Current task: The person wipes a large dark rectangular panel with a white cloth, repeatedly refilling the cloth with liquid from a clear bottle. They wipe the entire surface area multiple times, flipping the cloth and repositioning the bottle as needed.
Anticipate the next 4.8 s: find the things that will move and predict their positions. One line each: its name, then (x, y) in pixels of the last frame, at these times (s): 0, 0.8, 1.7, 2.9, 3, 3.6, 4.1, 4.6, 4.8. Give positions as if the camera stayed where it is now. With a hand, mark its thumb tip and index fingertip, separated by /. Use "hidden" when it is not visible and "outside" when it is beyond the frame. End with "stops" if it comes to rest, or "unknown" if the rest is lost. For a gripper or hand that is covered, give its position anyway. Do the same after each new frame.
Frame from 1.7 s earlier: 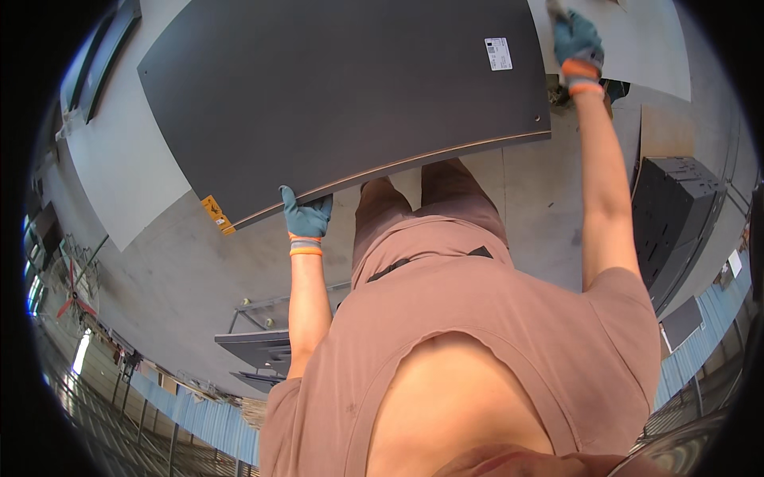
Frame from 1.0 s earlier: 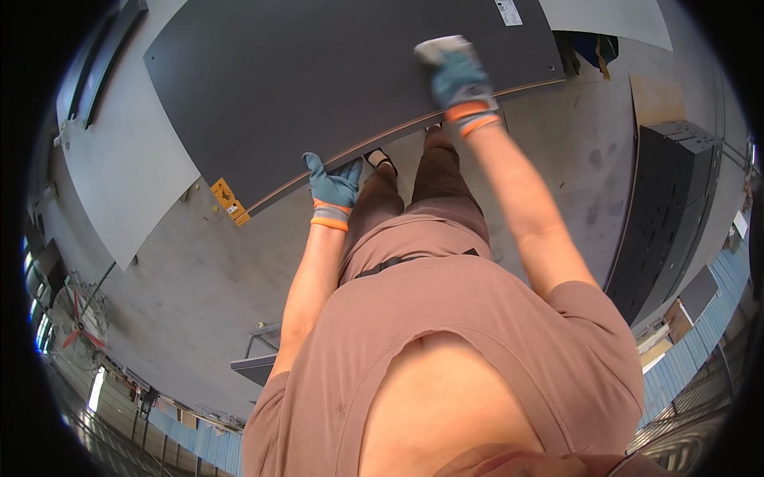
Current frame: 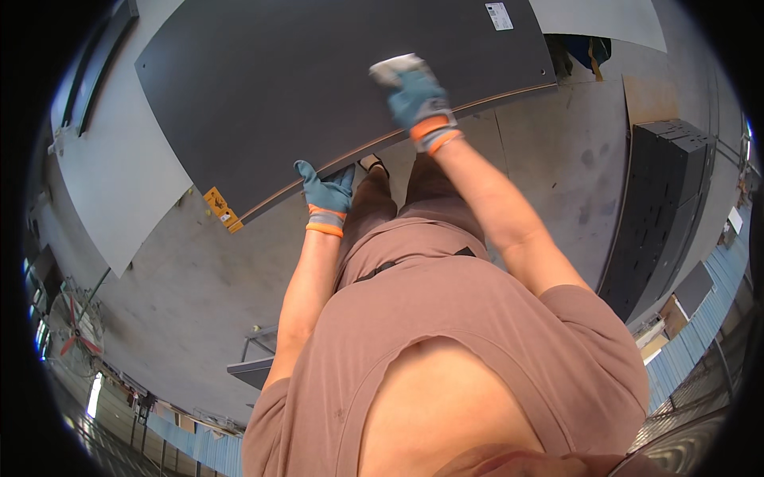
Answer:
white folded cloth: (396, 68) (473, 57) (447, 52) (460, 61) (456, 61) (425, 68) (427, 67) (427, 66) (449, 60)
right hand: (396, 82)/(378, 72) (456, 78)/(472, 62) (436, 67)/(433, 54) (443, 73)/(448, 62) (441, 77)/(450, 66) (416, 88)/(430, 76) (416, 90)/(431, 75) (416, 89)/(430, 74) (428, 82)/(439, 67)

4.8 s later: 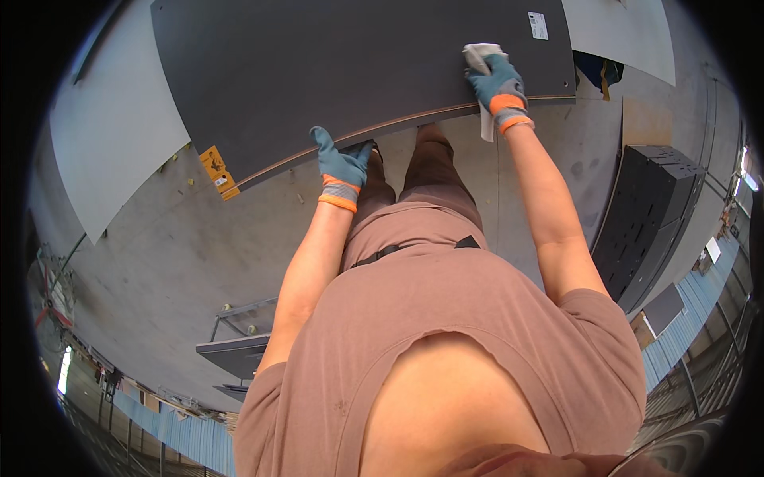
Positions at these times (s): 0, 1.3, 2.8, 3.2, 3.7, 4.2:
large dark panel: (356, 51) (364, 36) stops
white folded cloth: (481, 56) (279, 129) (273, 231) (217, 132) (364, 90) (613, 102)
left hand: (312, 126)/(338, 123) (229, 204)/(259, 174) (238, 239)/(261, 215) (240, 235)/(262, 211) (233, 205)/(256, 190) (234, 195)/(252, 194)
right hand: (458, 72)/(469, 60) (288, 148)/(279, 142) (292, 227)/(287, 217) (228, 160)/(221, 148) (367, 118)/(346, 104) (624, 90)/(624, 90)

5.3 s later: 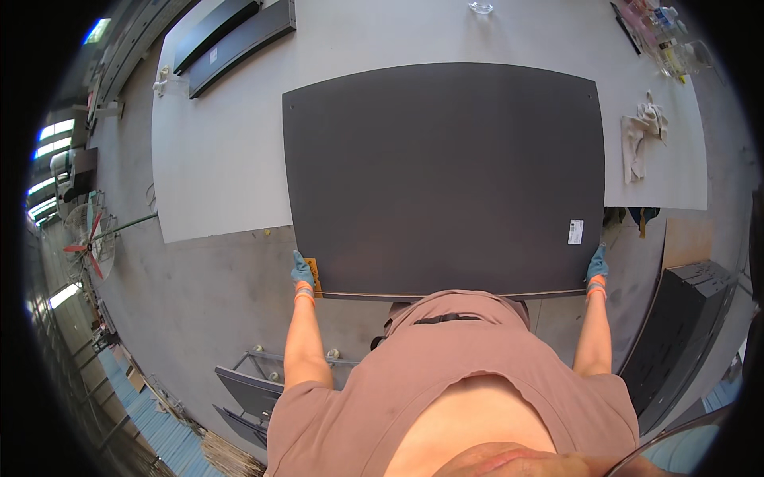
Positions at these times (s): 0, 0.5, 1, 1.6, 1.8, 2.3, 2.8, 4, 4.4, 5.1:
large dark panel: (444, 179) (444, 182) (422, 96) (423, 63) (414, 61) (425, 59) (492, 252) (451, 170) (451, 166) (449, 178)
bunch of crumpled white cloths: (651, 118) (651, 118) (651, 118) (651, 118) (651, 118) (651, 118) (651, 118) (651, 118) (651, 118) (632, 83)
left hand: (294, 243)/(305, 260) (278, 220)/(290, 237) (185, 229)/(205, 193) (162, 198)/(178, 145) (166, 190)/(182, 145) (116, 267)/(132, 227) (187, 441)/(185, 373) (355, 279)/(370, 261) (353, 280)/(367, 265) (352, 288)/(364, 276)
right hand: (602, 230)/(595, 234) (606, 201)/(612, 195) (692, 162)/(686, 152) (658, 118)/(660, 110) (649, 119)/(652, 114) (647, 128)/(646, 115) (637, 190)/(624, 174) (597, 246)/(590, 252) (623, 139)/(636, 131) (631, 66)/(629, 59)

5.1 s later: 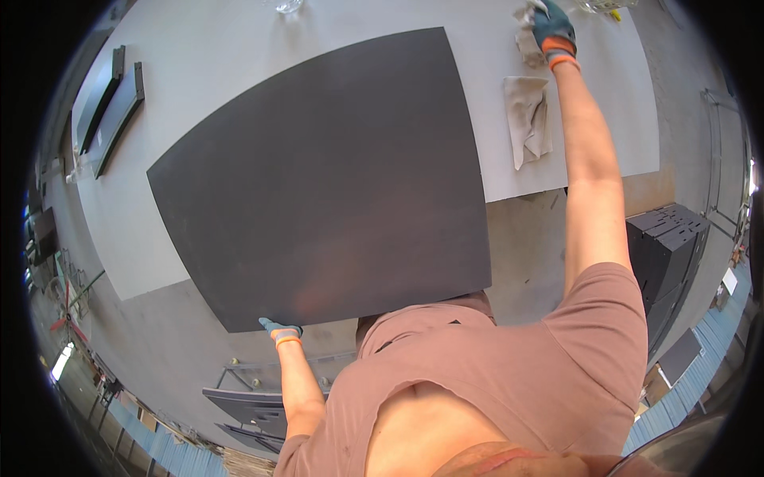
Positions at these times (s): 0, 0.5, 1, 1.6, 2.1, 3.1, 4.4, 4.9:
large dark panel: (334, 181) (334, 196) (328, 185) (333, 185) (335, 190) (332, 190) (324, 186) (313, 196)
bunch of crumpled white cloths: (531, 30) (491, 56) (313, 252) (401, 129) (481, 86) (323, 301) (420, 236) (468, 186)
left hand: (260, 314)/(270, 299) (261, 312)/(272, 296) (276, 293)/(282, 284) (263, 304)/(275, 288) (263, 304)/(272, 293) (262, 300)/(271, 283) (258, 298)/(272, 282) (256, 307)/(276, 285)
right hand: (527, 8)/(525, 0) (417, 55)/(409, 29) (344, 249)/(325, 241) (415, 141)/(418, 115) (468, 64)/(473, 41) (340, 307)/(327, 303) (413, 232)/(413, 219) (466, 180)/(461, 164)

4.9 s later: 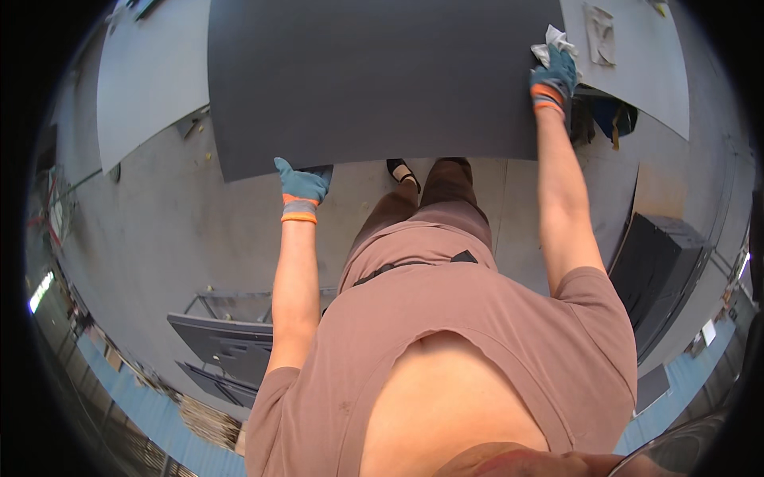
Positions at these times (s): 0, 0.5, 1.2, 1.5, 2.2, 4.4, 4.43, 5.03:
bunch of crumpled white cloths: (556, 48) (342, 153) (460, 14) (325, 40) outside (219, 191) (230, 211) (244, 19)
right hand: (544, 59)/(542, 44) (369, 156)/(354, 143) (457, 28)/(458, 12) (335, 68)/(327, 61) outside (239, 178)/(227, 182) (243, 206)/(232, 211) (262, 15)/(245, 10)

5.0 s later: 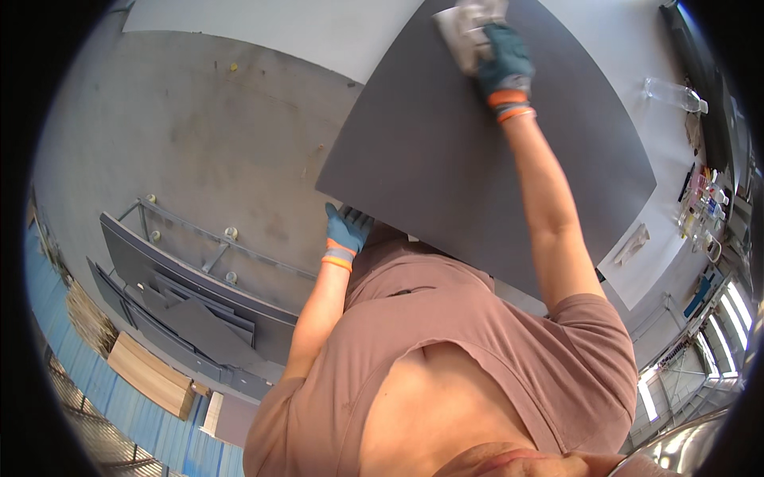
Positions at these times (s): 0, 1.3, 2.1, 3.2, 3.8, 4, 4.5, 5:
large dark panel: (489, 149) (497, 138) (505, 129) (496, 122) (495, 121) (500, 124) (526, 133) (530, 125)
bunch of crumpled white cloths: (472, 29) (437, 71) (289, 190) (559, 18) outside outside outside (290, 103)
left hand: (327, 201)/(353, 197) (317, 182)/(336, 173) (321, 192)/(322, 176) (355, 202)/(353, 192) (356, 207)/(351, 195) (359, 209)/(355, 198) (401, 194)/(396, 183) (400, 195)/(396, 186)
right hand: (488, 46)/(485, 26) (455, 79)/(439, 64) (317, 190)/(292, 183) (568, 26)/(574, 25) outside outside outside (329, 89)/(303, 65)

